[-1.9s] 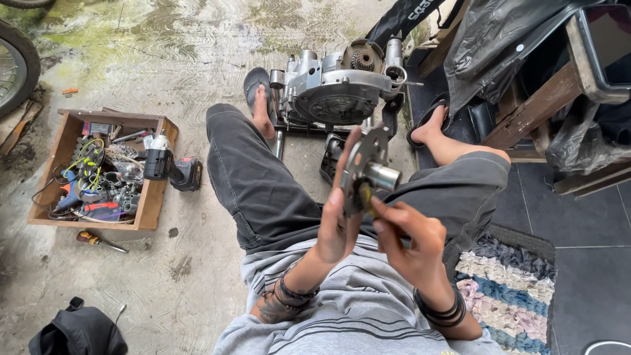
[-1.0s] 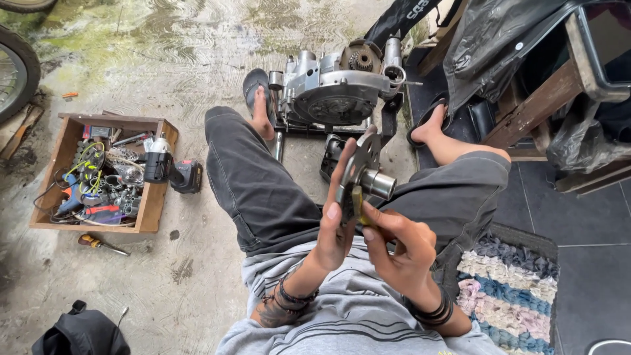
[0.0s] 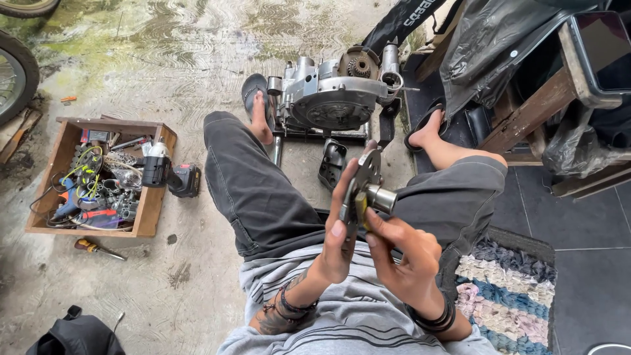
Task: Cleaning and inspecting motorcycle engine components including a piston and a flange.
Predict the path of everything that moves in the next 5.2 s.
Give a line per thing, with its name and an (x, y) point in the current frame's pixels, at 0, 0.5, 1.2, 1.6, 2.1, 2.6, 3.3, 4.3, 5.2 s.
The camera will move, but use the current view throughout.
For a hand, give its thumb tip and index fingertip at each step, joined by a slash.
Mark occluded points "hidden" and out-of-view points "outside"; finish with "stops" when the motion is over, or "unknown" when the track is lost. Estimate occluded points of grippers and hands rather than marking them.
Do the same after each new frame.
round metal flange with holes and hub: (363, 189) (354, 189) (360, 197) (354, 195) (349, 189) (365, 193) (375, 203) (383, 215) (388, 223)
yellow-handled brush: (363, 215) (396, 192) (422, 190) (459, 185) (571, 102) (416, 197) (435, 193) (426, 201) (422, 216)
left hand: (341, 221)/(357, 162) (306, 204)/(343, 150) (319, 214)/(356, 162) (304, 203)/(344, 151) (303, 197)/(334, 151) (324, 201)/(357, 155) (343, 209)/(383, 175) (379, 224)/(389, 192) (379, 229)/(397, 202)
right hand: (370, 234)/(368, 218) (412, 198)/(392, 191) (417, 188)/(415, 176) (422, 179)/(472, 149) (544, 94)/(623, 54) (416, 192)/(427, 179) (416, 185)/(426, 188) (412, 210)/(427, 205) (403, 225)/(418, 216)

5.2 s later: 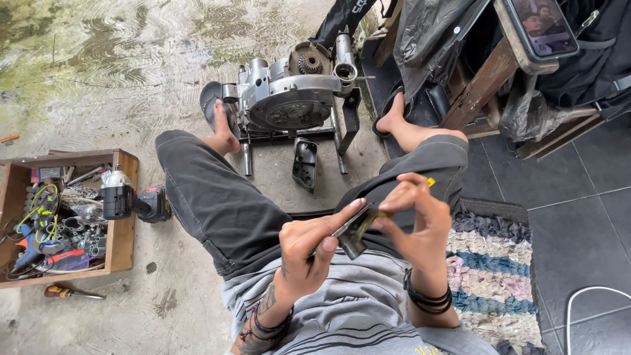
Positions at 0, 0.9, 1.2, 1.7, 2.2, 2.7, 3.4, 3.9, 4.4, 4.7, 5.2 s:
round metal flange with holes and hub: (348, 226) (343, 227) (343, 228) (348, 230) (339, 232) (345, 228) (345, 226) (353, 229) (344, 224) (343, 222) (319, 217)
yellow-handled brush: (385, 211) (384, 209) (386, 207) (381, 220) (387, 211) (387, 220) (390, 217) (382, 227) (392, 217) (389, 220) (463, 117)
left hand: (338, 234)/(355, 203) (334, 238)/(350, 207) (332, 240)/(348, 209) (337, 241)/(355, 211) (327, 242)/(348, 210) (334, 235)/(353, 205) (332, 235)/(353, 205) (343, 234)/(363, 205) (330, 233)/(353, 203) (326, 229)/(350, 202) (277, 212)/(318, 195)
right hand: (369, 222)/(382, 212) (370, 218)/(387, 214) (372, 216)/(388, 210) (363, 231)/(378, 223) (373, 219)/(386, 213) (370, 225)/(382, 222) (373, 221)/(387, 218) (371, 231)/(388, 229) (378, 219)/(390, 216) (373, 224)/(382, 219) (459, 122)/(454, 114)

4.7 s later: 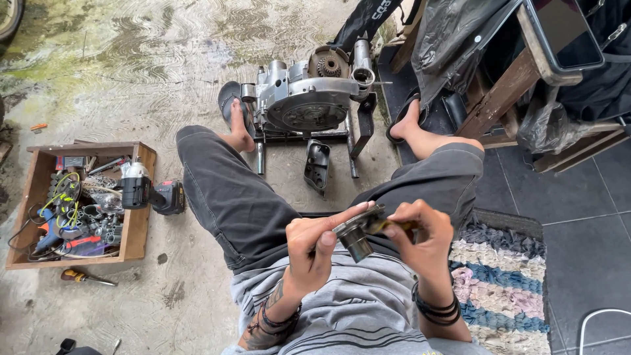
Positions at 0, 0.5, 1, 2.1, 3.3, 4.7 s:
round metal flange with holes and hub: (355, 225) (329, 218) (324, 211) (339, 213) (347, 157) (346, 118)
yellow-handled brush: (399, 226) (479, 127) (469, 125) (401, 211) (393, 184) (389, 126)
left hand: (338, 231)/(363, 206) (290, 211)/(331, 197) (286, 202)/(327, 188) (297, 184)/(327, 190) (327, 154)/(328, 142) (320, 111)/(326, 104)
right hand: (383, 229)/(393, 224) (474, 131)/(469, 123) (450, 126)/(447, 130) (402, 199)/(372, 187) (367, 169)/(361, 158) (370, 125)/(377, 115)

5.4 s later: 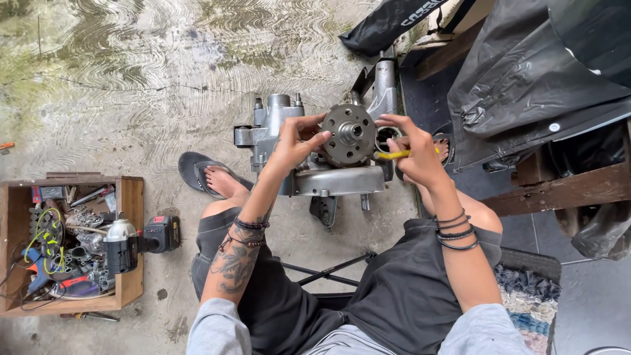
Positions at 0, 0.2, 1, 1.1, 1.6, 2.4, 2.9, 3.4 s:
round metal flange with holes and hub: (347, 134) (345, 136) (337, 135) (337, 133) (327, 132) stops
yellow-handled brush: (399, 154) (395, 140) (390, 136) (390, 133) (416, 128) (450, 127) (440, 169) (369, 247)
silver piston: (387, 137) (387, 137) (377, 131) (377, 131) (403, 132) (431, 135) (402, 164) (361, 215)
left hand: (329, 132)/(325, 115) (326, 133)/(322, 113) (311, 136)/(309, 114) (311, 139)/(310, 115) (311, 146)/(307, 114) (309, 136)/(301, 109) (337, 172)/(327, 128) (385, 252)/(368, 172)
right hand: (392, 139)/(380, 117) (377, 143)/(377, 115) (377, 155)/(377, 117) (375, 149)/(377, 115) (400, 148)/(412, 115) (421, 145)/(447, 120) (401, 188)/(414, 132) (406, 226)/(377, 223)

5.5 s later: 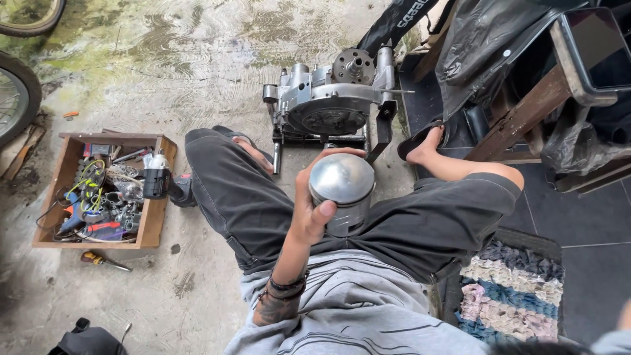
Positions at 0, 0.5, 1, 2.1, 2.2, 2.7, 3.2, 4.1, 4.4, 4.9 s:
yellow-handled brush: hidden hidden (554, 263) (454, 241) (468, 228) (444, 204) (418, 204) (459, 187) (485, 182) (457, 209)
silver piston: (342, 192) (347, 199) (363, 205) (375, 188) (377, 194) (377, 189) (382, 187) (375, 202) (377, 204) (369, 210)
left hand: (333, 213)/(362, 157) (340, 216)/(367, 162) (378, 247)/(369, 165) (390, 202)/(387, 170) (398, 206)/(390, 174) (405, 208)/(383, 157) (396, 204)/(397, 158) (360, 216)/(390, 153) (346, 203)/(383, 146) (345, 222)/(398, 161)

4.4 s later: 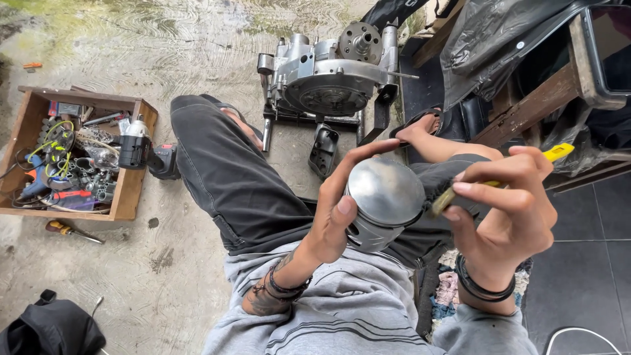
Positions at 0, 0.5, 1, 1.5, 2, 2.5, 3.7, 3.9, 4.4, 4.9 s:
yellow-handled brush: (492, 183) (462, 210) (418, 227) (486, 227) (486, 231) (476, 226) (447, 215) (439, 213) (438, 186) (439, 188)
silver piston: (383, 202) (374, 208) (364, 197) (423, 216) (421, 225) (413, 228) (361, 195) (369, 190) (368, 187) (359, 188)
left hand: (353, 199)/(389, 143) (352, 218)/(403, 160) (350, 241)/(366, 138) (383, 253)/(397, 166) (391, 264)/(394, 180) (390, 268)/(406, 191) (340, 214)/(360, 137) (351, 203)/(372, 122) (361, 202)/(371, 132) (347, 201)/(360, 136)
right hand: (440, 199)/(460, 193) (418, 228)/(434, 190) (351, 260)/(395, 175) (441, 254)/(454, 180) (446, 262)/(450, 185) (442, 261)/(435, 185) (484, 276)/(441, 173) (452, 204)/(447, 190) (430, 205)/(432, 183) (390, 221)/(408, 204)

